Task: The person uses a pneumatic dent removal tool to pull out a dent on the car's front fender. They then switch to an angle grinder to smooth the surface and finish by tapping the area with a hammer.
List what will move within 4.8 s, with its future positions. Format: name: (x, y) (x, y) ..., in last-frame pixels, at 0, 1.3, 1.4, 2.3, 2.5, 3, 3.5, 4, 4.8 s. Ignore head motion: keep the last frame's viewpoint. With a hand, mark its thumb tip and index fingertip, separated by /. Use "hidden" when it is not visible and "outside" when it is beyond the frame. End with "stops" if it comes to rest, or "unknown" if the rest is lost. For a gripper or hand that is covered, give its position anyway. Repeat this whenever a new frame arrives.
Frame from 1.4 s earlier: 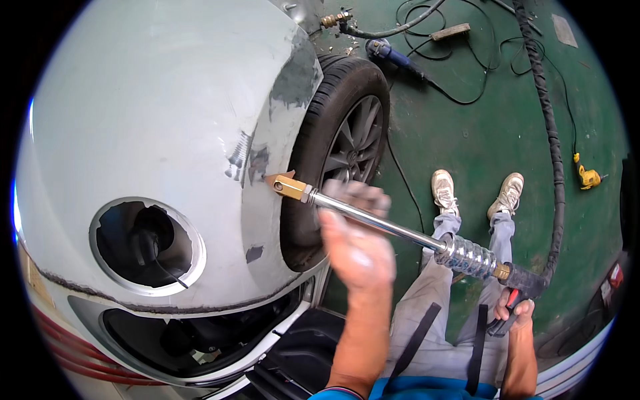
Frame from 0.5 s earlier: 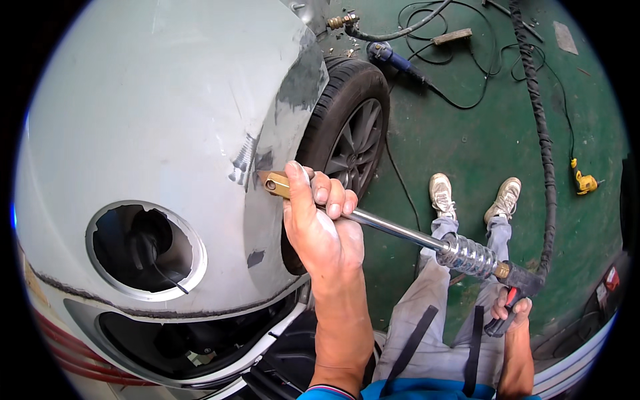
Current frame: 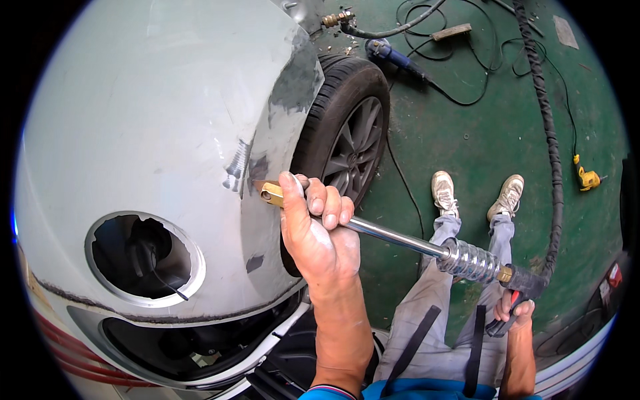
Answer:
slide hammer dent puller gun: (432, 249) (435, 248) (436, 249) (433, 240) (435, 240) (435, 242) (425, 238) (423, 234) (435, 247)
left hand: (277, 181)/(303, 180) (246, 202)/(279, 212) (256, 185)/(287, 200) (269, 174)/(299, 176) (270, 173)/(298, 173) (268, 179)/(296, 178) (454, 219)/(462, 213) (451, 223)/(445, 215) (367, 214)/(324, 172)
right hand: (522, 310)/(508, 301) (522, 312)/(510, 301) (525, 310)/(511, 296) (527, 301)/(511, 290) (527, 301)/(510, 293) (529, 303)/(513, 285) (531, 295)/(513, 287) (532, 295)/(514, 290) (531, 312)/(518, 299)

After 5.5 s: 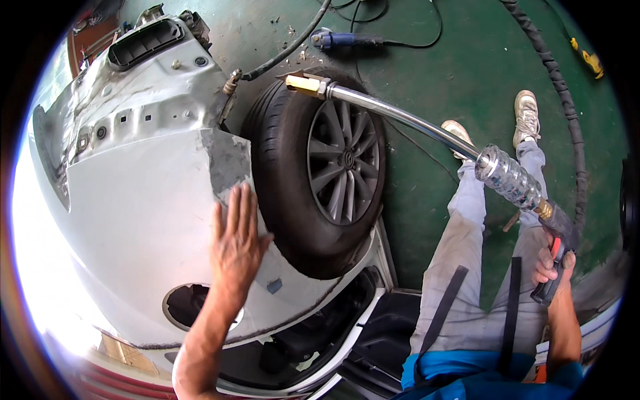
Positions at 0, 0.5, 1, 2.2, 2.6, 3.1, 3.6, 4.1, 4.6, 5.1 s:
slide hammer dent puller gun: (458, 145) (454, 161) (414, 204) (407, 199) (400, 196) (392, 190) (396, 191) (394, 196) (392, 194) (390, 202)
left hand: (271, 238)/(252, 195) (299, 231)/(271, 194) (325, 182)/(356, 176) (320, 179)/(349, 173) (396, 179)/(406, 168) (372, 188)/(393, 166) (325, 205)/(373, 195) (312, 209)/(358, 188) (309, 209)/(355, 188) (310, 213)/(353, 194)
right hand: (566, 259)/(546, 224) (570, 260)/(547, 225) (563, 273)/(537, 255) (558, 263)/(538, 260) (552, 255)/(529, 250) (559, 252)/(534, 244) (561, 263)/(541, 248) (556, 257)/(534, 248) (556, 255)/(534, 245) (552, 256)/(537, 256)

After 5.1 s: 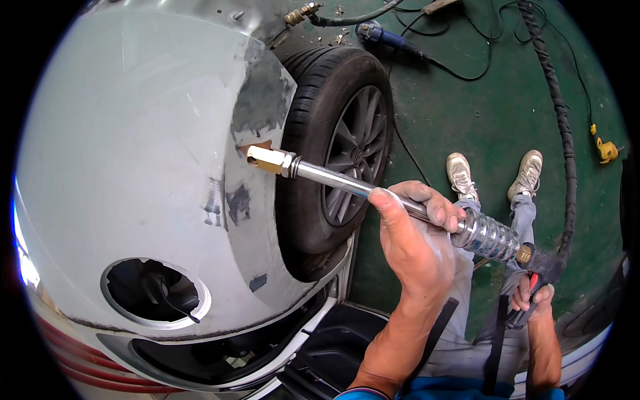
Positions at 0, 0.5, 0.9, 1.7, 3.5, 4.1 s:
slide hammer dent puller gun: (425, 213) (430, 220) (431, 219) (434, 229) (442, 200) (442, 194)
left hand: (366, 200)/(424, 193) (381, 203)/(427, 198) (382, 200)/(430, 198) (383, 209)/(434, 206) (456, 192)/(488, 190) (460, 183)/(490, 178)
right hand: (542, 298)/(529, 296) (536, 294)/(519, 280) (539, 298)/(523, 289) (547, 315)/(528, 303) (592, 304)/(577, 292) (596, 298)/(580, 285)

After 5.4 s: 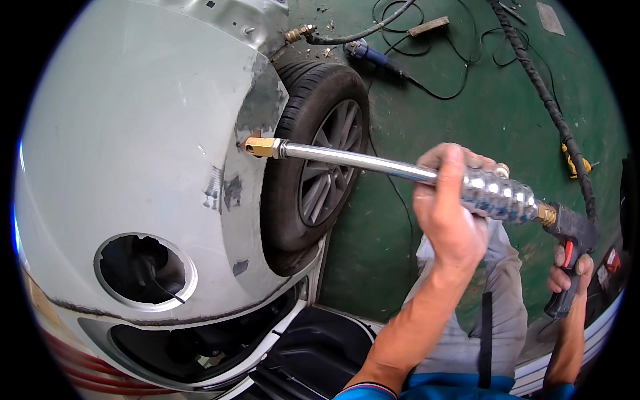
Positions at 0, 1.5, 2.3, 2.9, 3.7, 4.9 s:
slide hammer dent puller gun: (426, 176) (428, 192) (433, 177) (432, 180) (429, 175) (452, 179)
left hand: (435, 154)/(452, 151) (382, 158)/(422, 173) (404, 143)/(423, 141) (407, 149)/(423, 146) (438, 156)/(449, 145) (263, 225)/(252, 178)
right hand: (581, 264)/(560, 253) (567, 284)/(550, 272) (564, 270)/(545, 252) (560, 267)/(540, 251) (559, 263)/(541, 249) (542, 286)/(523, 254)

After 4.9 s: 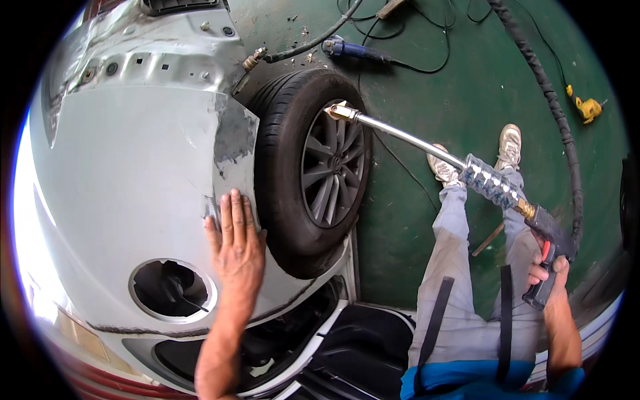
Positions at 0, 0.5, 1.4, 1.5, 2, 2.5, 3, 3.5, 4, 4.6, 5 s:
slide hammer dent puller gun: (448, 158) (435, 187) (401, 180) (400, 179) (402, 173) (385, 175) (396, 167) (380, 171) (404, 169) (399, 187) (416, 170)
left hand: (266, 234)/(246, 197) (341, 187)/(343, 161) (291, 149)/(320, 145) (291, 148)/(321, 144) (289, 145)/(317, 139) (377, 148)/(405, 144) (370, 151)/(402, 136) (370, 144)/(390, 139) (324, 148)/(352, 140) (331, 147)/(365, 151) (365, 138)/(380, 133)
right hand: (558, 264)/(536, 228) (563, 288)/(540, 246) (562, 278)/(541, 234) (563, 278)/(542, 233) (577, 274)/(554, 224) (578, 262)/(547, 210) (583, 260)/(554, 213) (580, 252)/(549, 210) (581, 247)/(549, 204) (560, 277)/(538, 256) (574, 259)/(553, 241)

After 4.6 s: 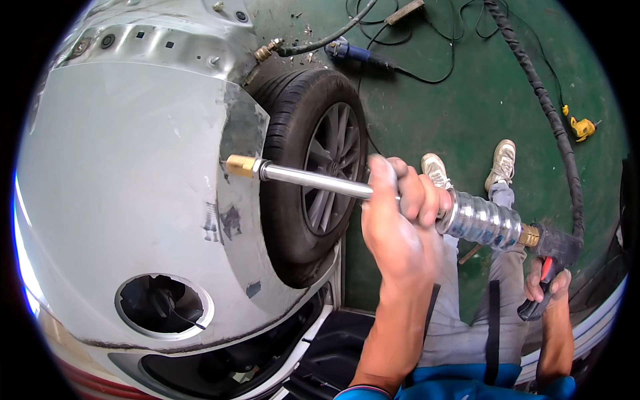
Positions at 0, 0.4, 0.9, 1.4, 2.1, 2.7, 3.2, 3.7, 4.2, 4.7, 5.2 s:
slide hammer dent puller gun: (420, 205) (437, 189) (427, 191) (424, 187) (430, 178) (431, 179) (432, 175) (427, 166) stops
left hand: (369, 163)/(404, 171) (405, 157)/(419, 153) (392, 163)/(404, 160) (387, 160)/(397, 157) (429, 152)/(438, 141) (353, 147)/(390, 161) (370, 134)/(410, 147) (364, 124)/(403, 136) (363, 127)/(402, 139) (363, 124)/(401, 135) (428, 131)/(447, 128)
right hand: (556, 288)/(537, 270) (570, 273)/(551, 256) (569, 266)/(549, 257) (568, 263)/(546, 230) (576, 264)/(552, 233) (574, 267)/(553, 235) (569, 277)/(551, 255) (568, 266)/(548, 249) (568, 266)/(549, 226) (570, 275)/(555, 232) (571, 268)/(553, 237)

